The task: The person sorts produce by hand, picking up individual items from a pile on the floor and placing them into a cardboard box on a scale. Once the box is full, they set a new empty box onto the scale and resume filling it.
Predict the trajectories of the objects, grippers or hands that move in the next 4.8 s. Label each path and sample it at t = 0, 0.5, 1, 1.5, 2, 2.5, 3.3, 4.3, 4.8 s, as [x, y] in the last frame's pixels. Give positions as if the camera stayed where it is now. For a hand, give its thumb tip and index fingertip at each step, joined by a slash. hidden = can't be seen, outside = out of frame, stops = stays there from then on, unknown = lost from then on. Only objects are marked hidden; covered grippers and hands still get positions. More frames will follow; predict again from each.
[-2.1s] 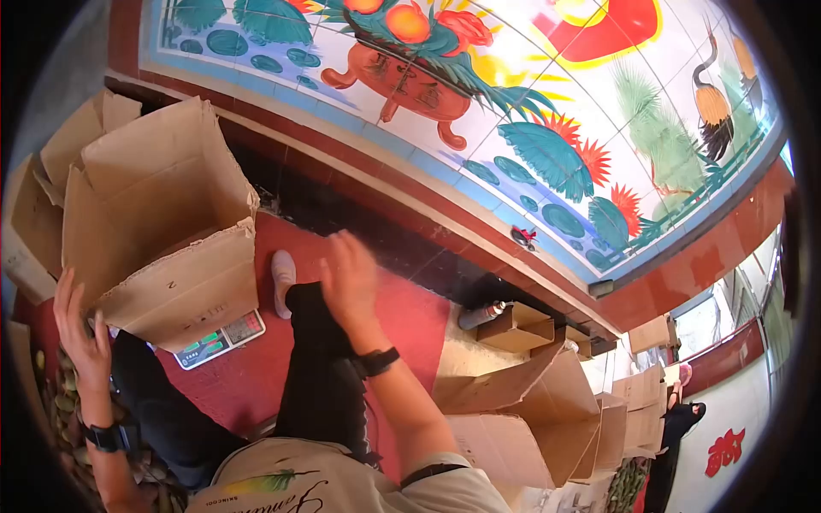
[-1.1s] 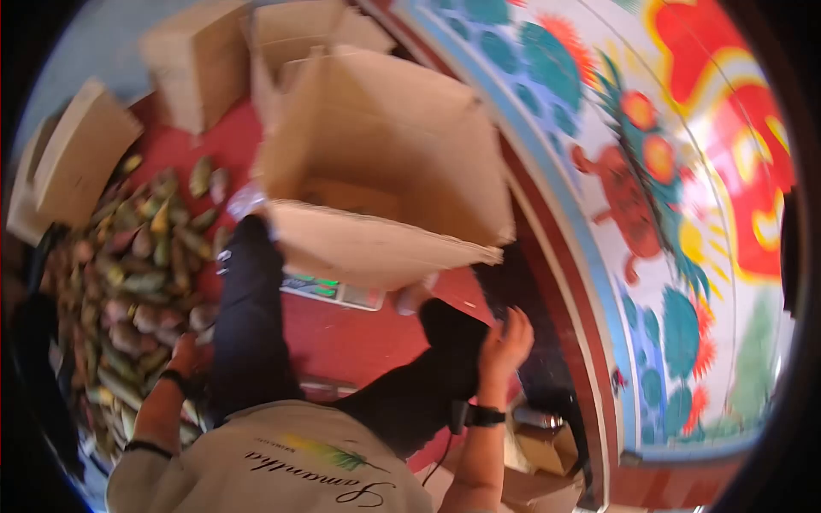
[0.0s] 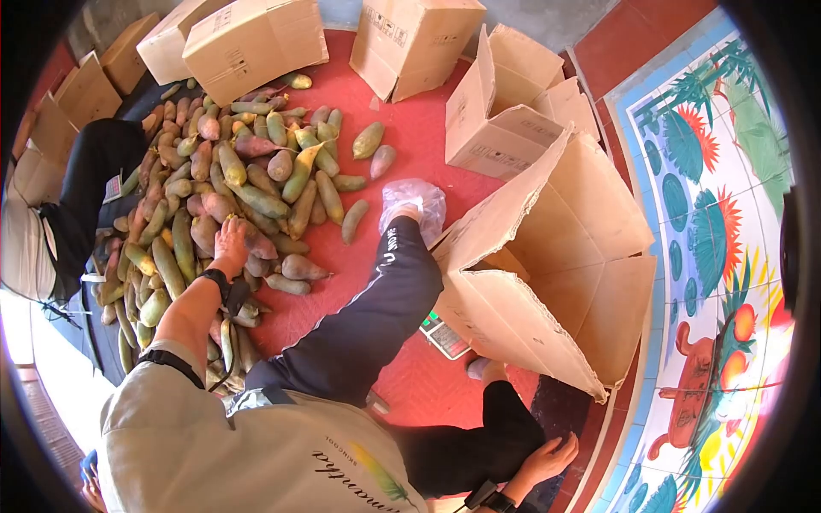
long green radish: hidden hidden hidden [339, 107] [500, 210] [501, 219] [501, 231] stops
left hand: [241, 249]/[243, 225] [272, 225]/[285, 201] [253, 222]/[267, 202] [328, 131]/[318, 93] [556, 281]/[592, 253] [537, 299]/[567, 294] [427, 299]/[456, 286] [432, 310]/[460, 298] [429, 306]/[457, 293]
right hand: [562, 441]/[574, 435] [558, 438]/[570, 431] [557, 436]/[570, 431] [559, 438]/[573, 436] [558, 442]/[572, 440] [558, 443]/[573, 442] [601, 439]/[624, 434] [578, 453]/[592, 452] [557, 444]/[566, 444]

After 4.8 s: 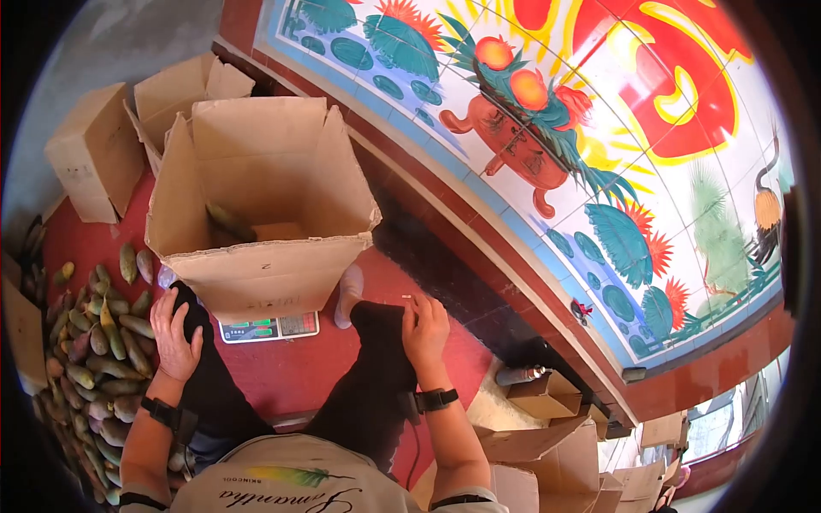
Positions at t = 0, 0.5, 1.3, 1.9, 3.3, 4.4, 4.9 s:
left hand: [194, 328]/[183, 304] [184, 300]/[151, 264] [176, 422]/[164, 411] [186, 432]/[183, 432] [167, 417]/[162, 410] [175, 406]/[168, 398] [184, 387]/[174, 375]
right hand: [411, 307]/[418, 298] [403, 306]/[407, 291] [471, 221]/[471, 214] [383, 282]/[385, 278] [397, 297]/[404, 296] [389, 294]/[397, 292] [393, 296]/[396, 295]

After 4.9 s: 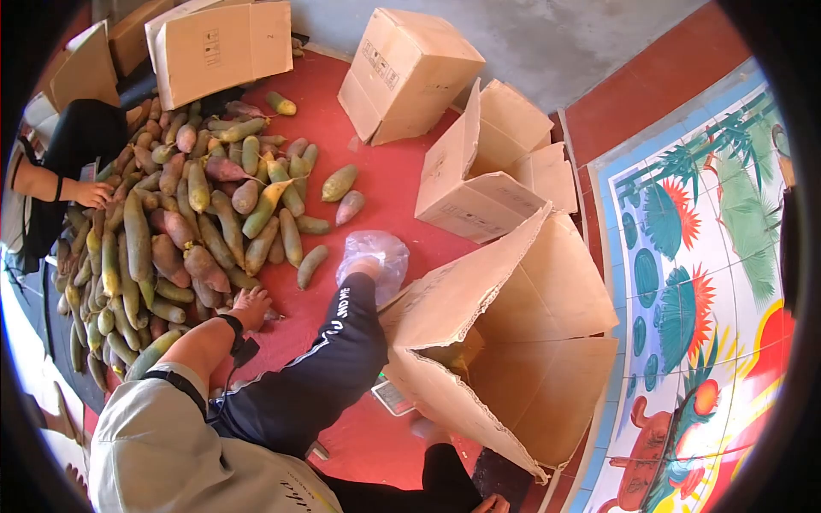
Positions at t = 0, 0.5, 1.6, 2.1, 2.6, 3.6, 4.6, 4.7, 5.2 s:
plump purple radish: [266, 310] [239, 311] [289, 284] [394, 273] [483, 343] [487, 356] stops
left hand: [266, 323]/[269, 303] [262, 334]/[262, 319] [291, 295]/[291, 268] [404, 348]/[419, 265] [499, 398]/[521, 366] [384, 339]/[400, 316] [233, 357]/[242, 353] [234, 359]/[244, 352] [247, 326]/[250, 323]

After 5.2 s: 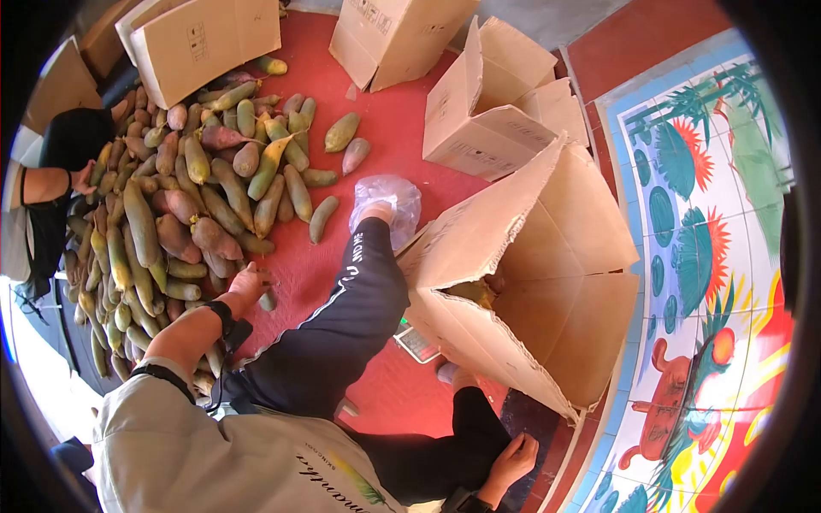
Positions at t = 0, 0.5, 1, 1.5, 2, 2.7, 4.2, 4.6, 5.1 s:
gray-green radish: [264, 296] [349, 177] [533, 277] [510, 282] [495, 285] [495, 285] hidden hidden hidden
purple-brown radish: [216, 239] [216, 239] [216, 239] [216, 239] [216, 239] [216, 239] [216, 239] [219, 241] [228, 261]
left hand: [264, 290]/[266, 286] [298, 176]/[311, 157] [535, 326]/[580, 321] [437, 302]/[470, 288] [308, 256]/[313, 251] [271, 308]/[276, 306] [255, 289]/[257, 281] [201, 250]/[207, 219] [221, 279]/[215, 246]

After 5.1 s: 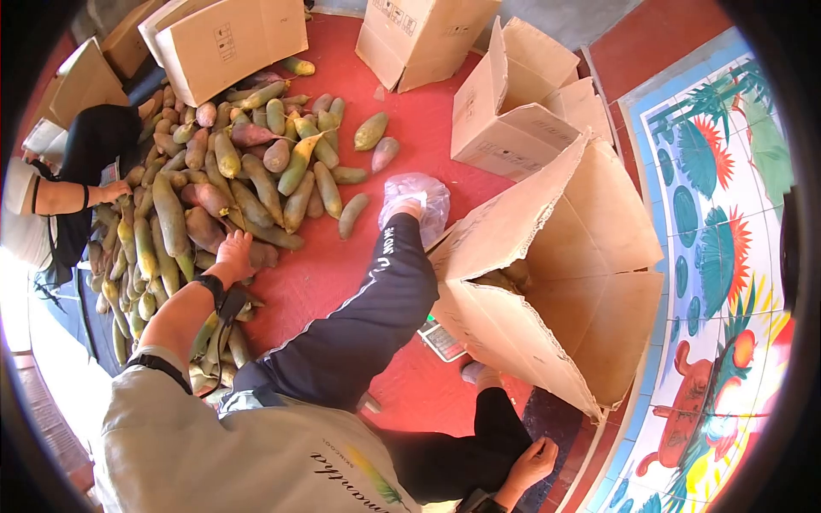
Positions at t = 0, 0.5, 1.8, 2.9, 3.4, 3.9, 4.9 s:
purple-brown radish: [257, 254] [254, 288] [244, 277] hidden [244, 280] stops
left hand: [249, 271]/[244, 239] [251, 304]/[245, 275] [232, 264]/[228, 247] [232, 267]/[223, 258] [219, 267]/[221, 265] [228, 272]/[226, 267] [228, 273]/[227, 270]

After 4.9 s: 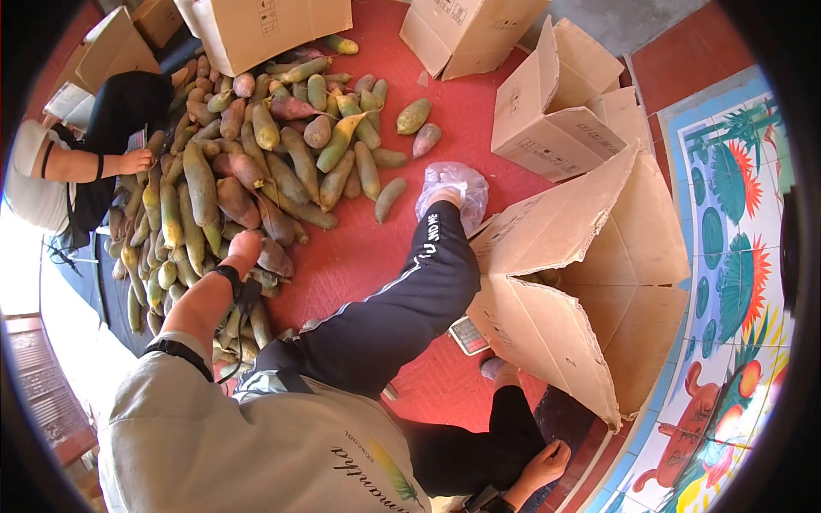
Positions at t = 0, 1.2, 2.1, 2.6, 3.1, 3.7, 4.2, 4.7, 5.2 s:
purple-brown radish: [272, 256] [280, 262] [640, 303] hidden hidden hidden hidden hidden hidden
left hand: [257, 246]/[256, 243] [281, 274]/[271, 240] [624, 310]/[662, 254] [628, 307]/[659, 289] [614, 321]/[644, 327] [496, 288]/[517, 277] [426, 246]/[439, 232] [344, 219]/[342, 217] [279, 244]/[274, 243]

